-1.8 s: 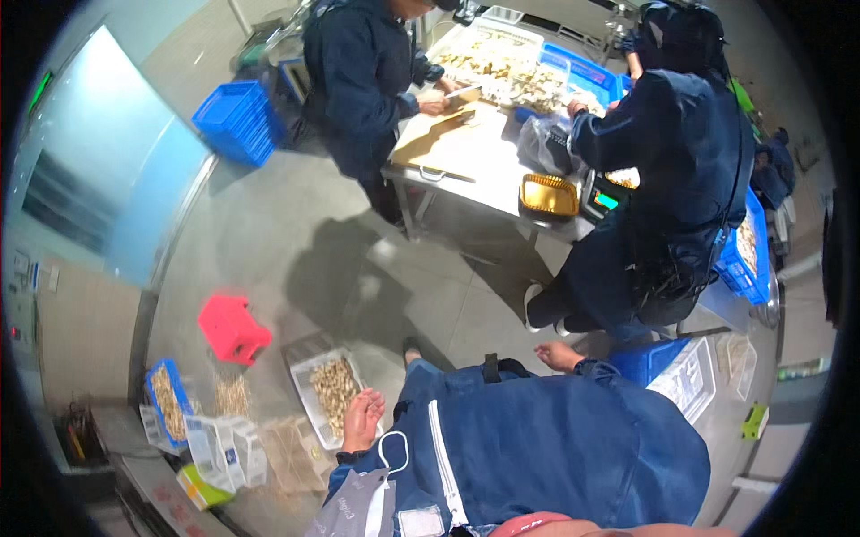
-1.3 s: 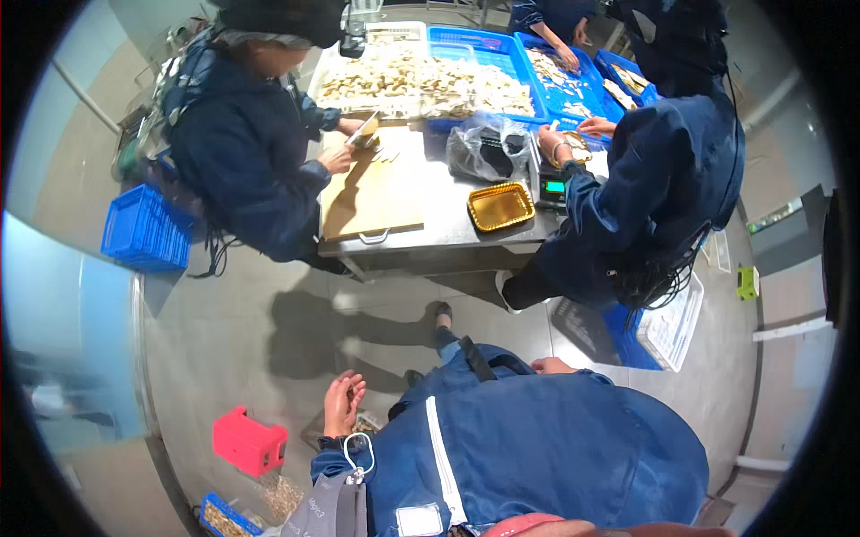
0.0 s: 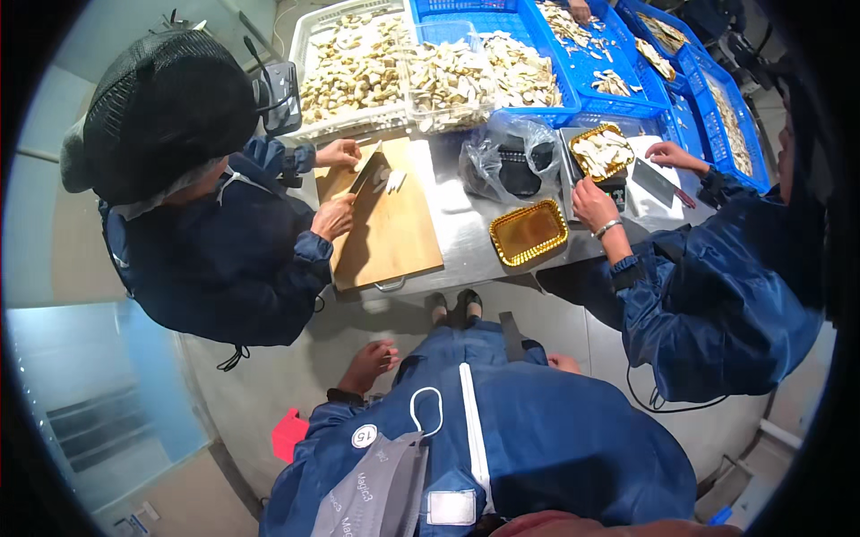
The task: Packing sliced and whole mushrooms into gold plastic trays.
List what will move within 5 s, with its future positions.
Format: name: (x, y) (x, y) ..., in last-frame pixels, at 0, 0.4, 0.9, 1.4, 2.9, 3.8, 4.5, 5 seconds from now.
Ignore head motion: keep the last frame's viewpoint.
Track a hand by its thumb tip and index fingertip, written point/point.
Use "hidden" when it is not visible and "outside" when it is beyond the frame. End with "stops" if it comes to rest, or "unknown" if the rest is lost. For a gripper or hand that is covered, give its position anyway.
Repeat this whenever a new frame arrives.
left hand: (384, 346)/(392, 343) (383, 344)/(390, 342) (385, 341)/(391, 340) (382, 333)/(389, 332) (385, 325)/(390, 325) (373, 345)/(379, 343) (391, 318)/(398, 315) (408, 313)/(415, 309)
right hand: (546, 362)/(543, 359) (543, 357)/(539, 353) (543, 361)/(541, 359) (541, 361)/(538, 357) (539, 355)/(537, 350) (515, 260)/(517, 257) stops

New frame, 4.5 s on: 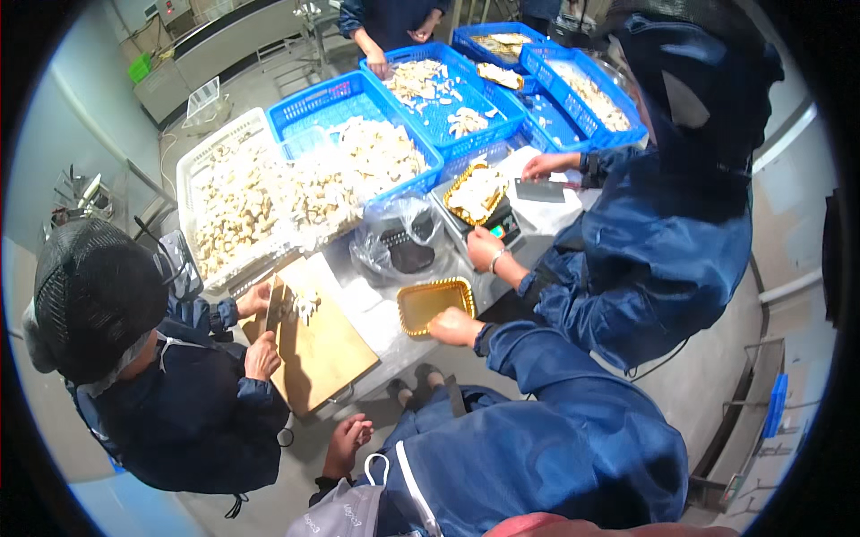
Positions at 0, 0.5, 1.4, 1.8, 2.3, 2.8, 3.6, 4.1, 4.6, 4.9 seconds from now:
gold plastic tray: (435, 306) (435, 300) (397, 312) (385, 392) (396, 385) (399, 357) (434, 295) stops
left hand: (357, 422)/(363, 416) (370, 412)/(375, 406) (383, 331)/(402, 328) (371, 411)/(373, 406) (381, 410)/(383, 405) (385, 377)/(385, 374) (354, 433)/(359, 428) (355, 424)/(362, 418) (396, 298)/(397, 303) (406, 263)/(416, 271)
right hand: (437, 333)/(441, 332) (439, 327)/(442, 326) (424, 341)/(408, 333) (436, 356)/(416, 342) (432, 335)/(425, 331) (441, 348)/(433, 321) (409, 249)/(399, 240) (418, 248)/(391, 210) (391, 218)/(395, 218) (388, 223)/(390, 223)

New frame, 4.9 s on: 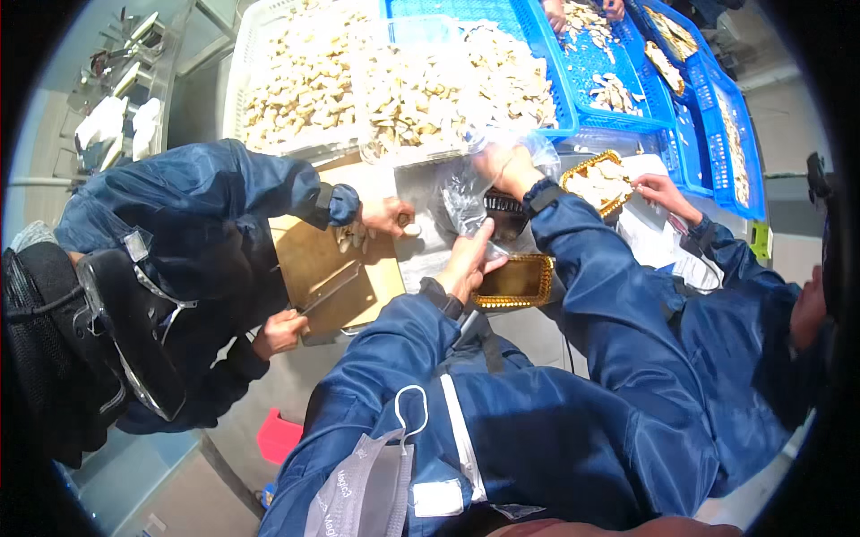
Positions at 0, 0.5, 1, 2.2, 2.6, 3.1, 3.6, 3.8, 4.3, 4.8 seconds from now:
stack of gold and black trays: (501, 212) (497, 224) (488, 223) (482, 212) (469, 220) (460, 258) (461, 281) (445, 301) (387, 454) (330, 529)
clear plastic bag: (484, 185) (470, 198) (471, 195) (493, 183) (488, 189) (513, 177) stops
left hand: (487, 219)/(491, 229) (451, 229)/(464, 230) (450, 228)/(463, 222) (449, 213)/(458, 206) (437, 211)/(455, 207) (417, 209)/(438, 200) (395, 266)/(429, 252) (391, 284)/(427, 267) (364, 354)/(403, 327) (328, 444)/(355, 423)
right hand: (483, 160)/(485, 160) (471, 172)/(481, 164) (470, 166)/(476, 163) (482, 226)/(471, 166) (488, 239)/(468, 191) (499, 299)/(473, 252) (490, 332)/(462, 359) (475, 350)/(445, 407) (427, 421)/(389, 409) (327, 462)/(309, 430)

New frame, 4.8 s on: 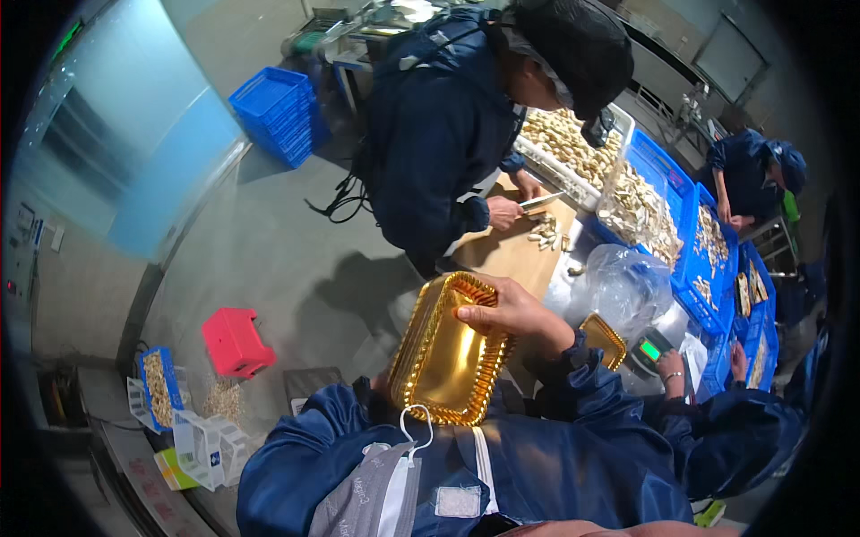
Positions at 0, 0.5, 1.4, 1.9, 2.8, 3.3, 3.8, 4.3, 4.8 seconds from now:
stack of gold and black trays: (450, 349) (382, 390) (231, 286) (268, 196) (323, 113) (359, 92) (398, 71) (428, 64) (453, 58)
left hand: (425, 323)/(466, 328) (334, 374)/(377, 356) (205, 285)/(236, 264) (251, 200)/(277, 203) (327, 107)/(341, 126) (360, 87)/(373, 108) (402, 69)/(412, 91) (429, 59)/(439, 80) (444, 52)/(458, 75)
right hand: (461, 312)/(452, 286) (379, 345)/(356, 310) (230, 278)/(242, 230) (275, 158)/(268, 173) (332, 94)/(331, 101) (368, 83)/(375, 83) (406, 62)/(414, 64) (436, 60)/(457, 57) (469, 51)/(469, 54)

